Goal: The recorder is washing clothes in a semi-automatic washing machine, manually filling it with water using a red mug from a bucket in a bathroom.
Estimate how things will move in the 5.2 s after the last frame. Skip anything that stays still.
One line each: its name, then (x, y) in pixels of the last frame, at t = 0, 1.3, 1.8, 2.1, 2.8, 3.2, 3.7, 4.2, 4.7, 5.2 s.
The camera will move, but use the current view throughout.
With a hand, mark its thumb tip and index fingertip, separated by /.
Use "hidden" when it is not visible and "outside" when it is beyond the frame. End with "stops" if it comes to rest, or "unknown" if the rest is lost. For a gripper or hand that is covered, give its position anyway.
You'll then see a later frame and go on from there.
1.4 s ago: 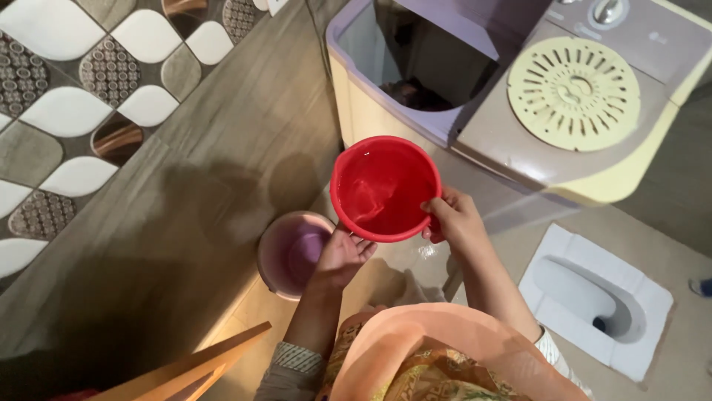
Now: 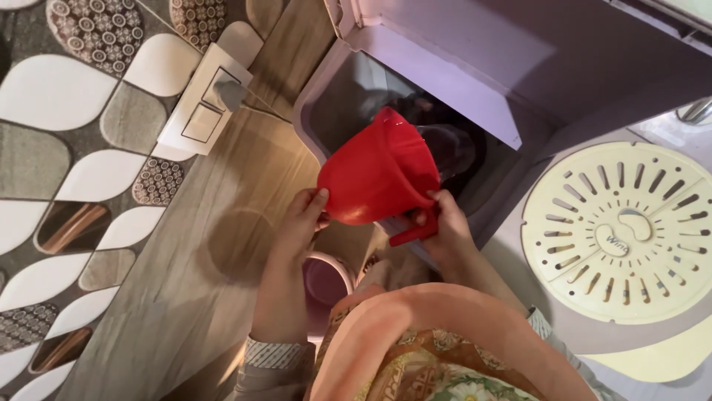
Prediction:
red plastic mug: (378, 173) (362, 154) (324, 197) (352, 223) outside outside outside outside outside outside
left hand: (322, 191)/(329, 195) (309, 176)/(303, 163) (285, 246)/(292, 233) (308, 255)/(316, 253) (414, 376)/(424, 377) outside outside outside outside outside
right hand: (434, 192)/(428, 199) (413, 186)/(405, 199) (376, 214)/(365, 202) (400, 269)/(390, 250) outside outside outside outside outside outside

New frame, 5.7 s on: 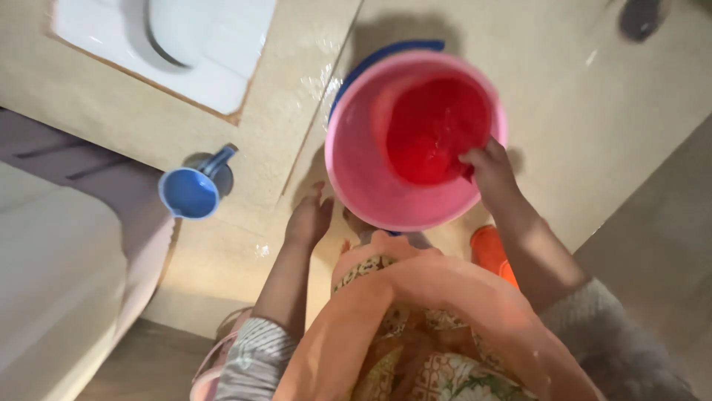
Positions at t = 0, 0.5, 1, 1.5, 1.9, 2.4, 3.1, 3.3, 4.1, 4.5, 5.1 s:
red plastic mug: (438, 129) (538, 280) outside outside outside outside outside outside outside outside outside
left hand: (330, 200)/(319, 185) (258, 311)/(268, 281) outside outside outside outside outside outside outside outside outside
right hand: (467, 154)/(460, 140) (653, 350)/(609, 314) outside outside outside outside outside outside outside outside outside

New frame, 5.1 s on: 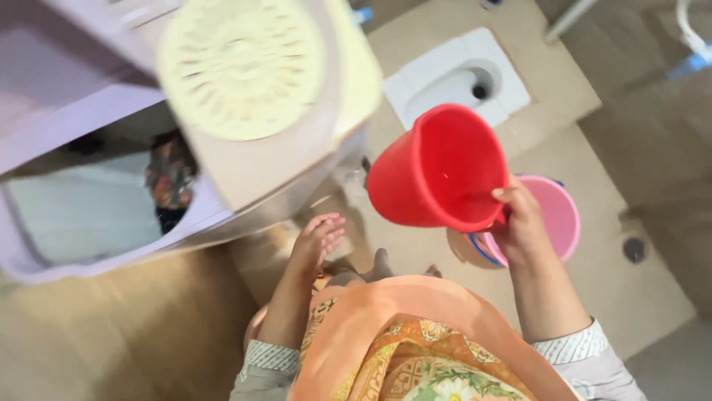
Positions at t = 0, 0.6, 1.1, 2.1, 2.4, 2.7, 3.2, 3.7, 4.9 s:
red plastic mug: (441, 169) (619, 256) (564, 223) (523, 216) (516, 226) (507, 239) (509, 246) hidden (665, 297)
pink bucket with blue handle: (540, 221) (540, 221) (540, 221) (523, 216) (527, 242) (539, 251) (543, 254) (540, 254) (631, 229)
left hand: (330, 222)/(336, 216) (490, 241)/(491, 241) (508, 227)/(504, 226) (477, 197)/(460, 189) (462, 213)/(453, 207) (465, 217)/(457, 211) (458, 214)/(450, 209) (452, 214)/(445, 211) (558, 220)/(552, 219)
right hand: (501, 194)/(485, 166) (634, 277)/(637, 283) (569, 241)/(569, 249) (523, 220)/(525, 229) (514, 232)/(519, 240) (502, 241)/(504, 246) (507, 246)/(508, 247) (519, 243)/(523, 241) (658, 310)/(662, 312)

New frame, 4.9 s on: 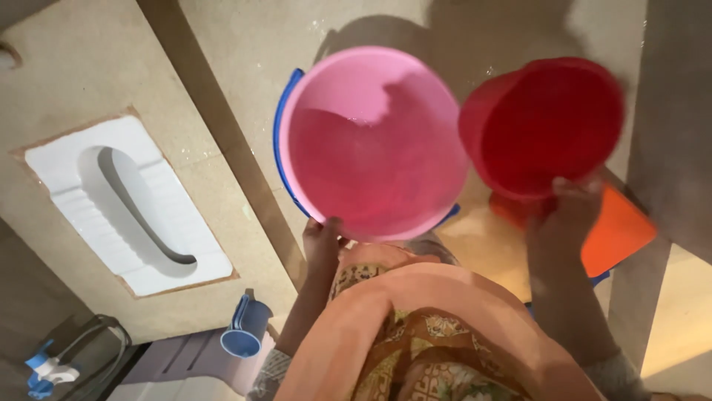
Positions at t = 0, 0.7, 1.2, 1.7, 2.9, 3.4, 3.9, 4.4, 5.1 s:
red plastic mug: (543, 129) (579, 168) (536, 222) outside outside outside outside outside outside
pink bucket with blue handle: (373, 145) (382, 40) (359, 58) (359, 58) hidden hidden hidden hidden hidden
left hand: (338, 218)/(337, 214) (348, 138)/(345, 130) (280, 239)/(283, 226) outside outside outside outside outside outside
right hand: (554, 187)/(565, 165) (599, 216)/(614, 203) (561, 292)/(567, 276) outside outside outside outside outside outside

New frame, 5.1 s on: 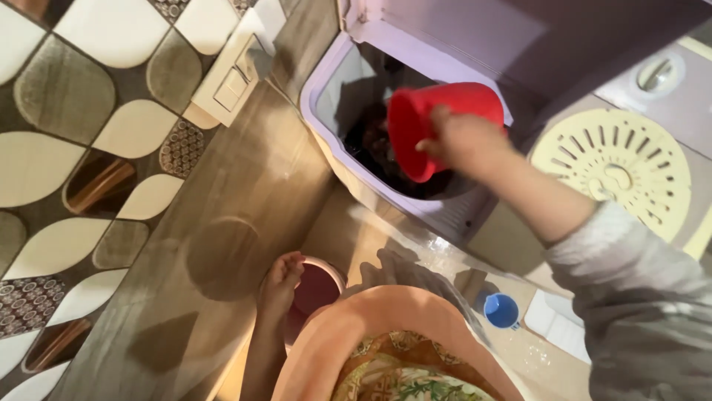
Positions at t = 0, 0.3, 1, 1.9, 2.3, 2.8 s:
red plastic mug: (445, 128) (556, 135) (684, 161) (655, 183) stops
washing machine wash tub lid: (506, 45) (506, 45) (506, 45) (466, 27) (462, 60) (468, 62)
left hand: (299, 264)/(300, 256) (306, 267)/(308, 258) (404, 201)/(397, 173) (469, 33)/outside (452, 66)/(459, 16) (454, 61)/(467, 10)
right hand: (423, 148)/(440, 125) (622, 154)/(622, 154) outside (587, 21)/(582, 6) (489, 12)/outside outside

